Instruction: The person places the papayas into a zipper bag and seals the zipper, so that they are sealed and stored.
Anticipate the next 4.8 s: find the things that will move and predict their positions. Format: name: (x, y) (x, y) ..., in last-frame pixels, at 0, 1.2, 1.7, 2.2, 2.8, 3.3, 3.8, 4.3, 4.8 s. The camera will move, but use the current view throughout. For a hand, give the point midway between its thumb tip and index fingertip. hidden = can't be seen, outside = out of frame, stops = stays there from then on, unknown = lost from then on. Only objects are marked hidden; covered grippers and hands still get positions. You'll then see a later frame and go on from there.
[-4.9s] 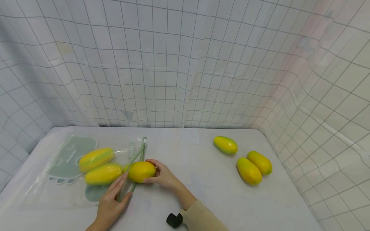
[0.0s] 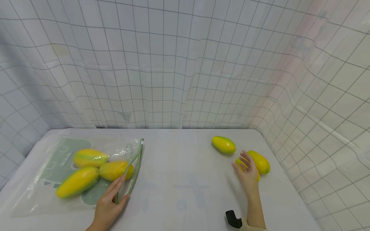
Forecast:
yellow-green papaya: (246, 170) (246, 170) (247, 170) (247, 170) (240, 165) (222, 158) (195, 157) (174, 162) (157, 168)
right hand: (231, 157) (248, 172) (246, 173) (246, 173) (240, 168) (221, 161) (195, 159) (174, 163) (158, 167)

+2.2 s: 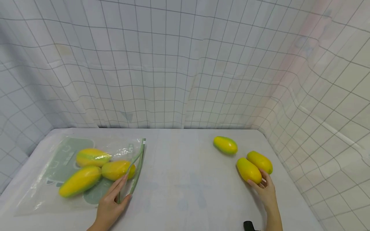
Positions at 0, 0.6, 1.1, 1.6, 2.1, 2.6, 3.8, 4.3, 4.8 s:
yellow-green papaya: (119, 170) (119, 170) (119, 170) (119, 170) (119, 170) (119, 170) (110, 171) (106, 171) (102, 170)
yellow-green papaya: (249, 171) (242, 166) (224, 158) (197, 157) (176, 163) (159, 168) (139, 172) (134, 172) (130, 173)
right hand: (248, 174) (242, 169) (222, 161) (197, 159) (176, 163) (160, 167) (139, 170) (134, 170) (132, 171)

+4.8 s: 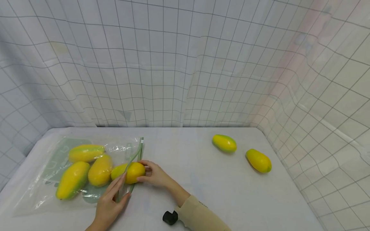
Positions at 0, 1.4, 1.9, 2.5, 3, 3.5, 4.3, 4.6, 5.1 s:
yellow-green papaya: (101, 170) (93, 165) stops
yellow-green papaya: (128, 173) (118, 169) stops
yellow-green papaya: (73, 180) (65, 177) stops
right hand: (131, 170) (124, 168) (127, 166) (160, 151) (192, 144) (221, 147) (259, 154) (267, 158) (263, 163)

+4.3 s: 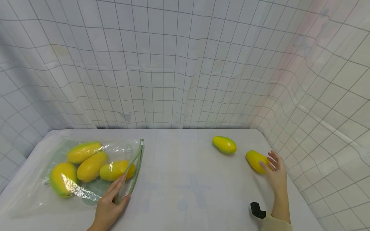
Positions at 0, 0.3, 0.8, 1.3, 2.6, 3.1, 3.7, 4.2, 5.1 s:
yellow-green papaya: (258, 162) (258, 162) (258, 162) (258, 162) (257, 162) (257, 156) (243, 148) (224, 145) (182, 155)
right hand: (259, 156) (267, 160) (264, 164) (260, 166) (257, 164) (257, 159) (243, 152) (223, 149) (184, 156)

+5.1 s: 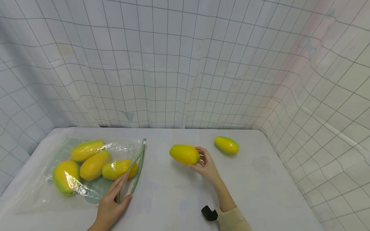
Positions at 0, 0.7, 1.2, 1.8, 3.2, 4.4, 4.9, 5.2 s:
yellow-green papaya: (95, 166) (95, 166) (95, 166) (95, 166) (82, 165) (74, 164) stops
yellow-green papaya: (120, 169) (120, 169) (120, 169) (112, 171) (103, 167) (97, 164) (97, 160) (97, 160)
yellow-green papaya: (185, 155) (159, 166) (151, 169) (141, 173) (130, 168) (123, 163) (123, 161) (124, 159)
yellow-green papaya: (67, 177) (67, 177) (67, 177) (67, 177) (54, 178) (46, 179) stops
yellow-green papaya: (87, 151) (87, 151) (87, 151) (87, 151) (76, 150) (66, 150) stops
right hand: (186, 156) (160, 167) (151, 169) (140, 172) (131, 166) (130, 163) (128, 161) (129, 160)

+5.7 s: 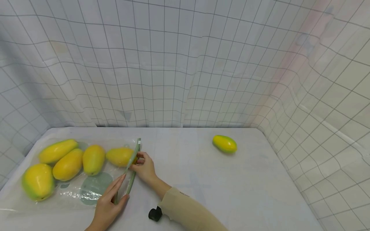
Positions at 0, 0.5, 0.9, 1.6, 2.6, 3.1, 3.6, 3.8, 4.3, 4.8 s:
right hand: (126, 159) (127, 160) (142, 154) (175, 142) (226, 139) (231, 143) (227, 145) (226, 145) stops

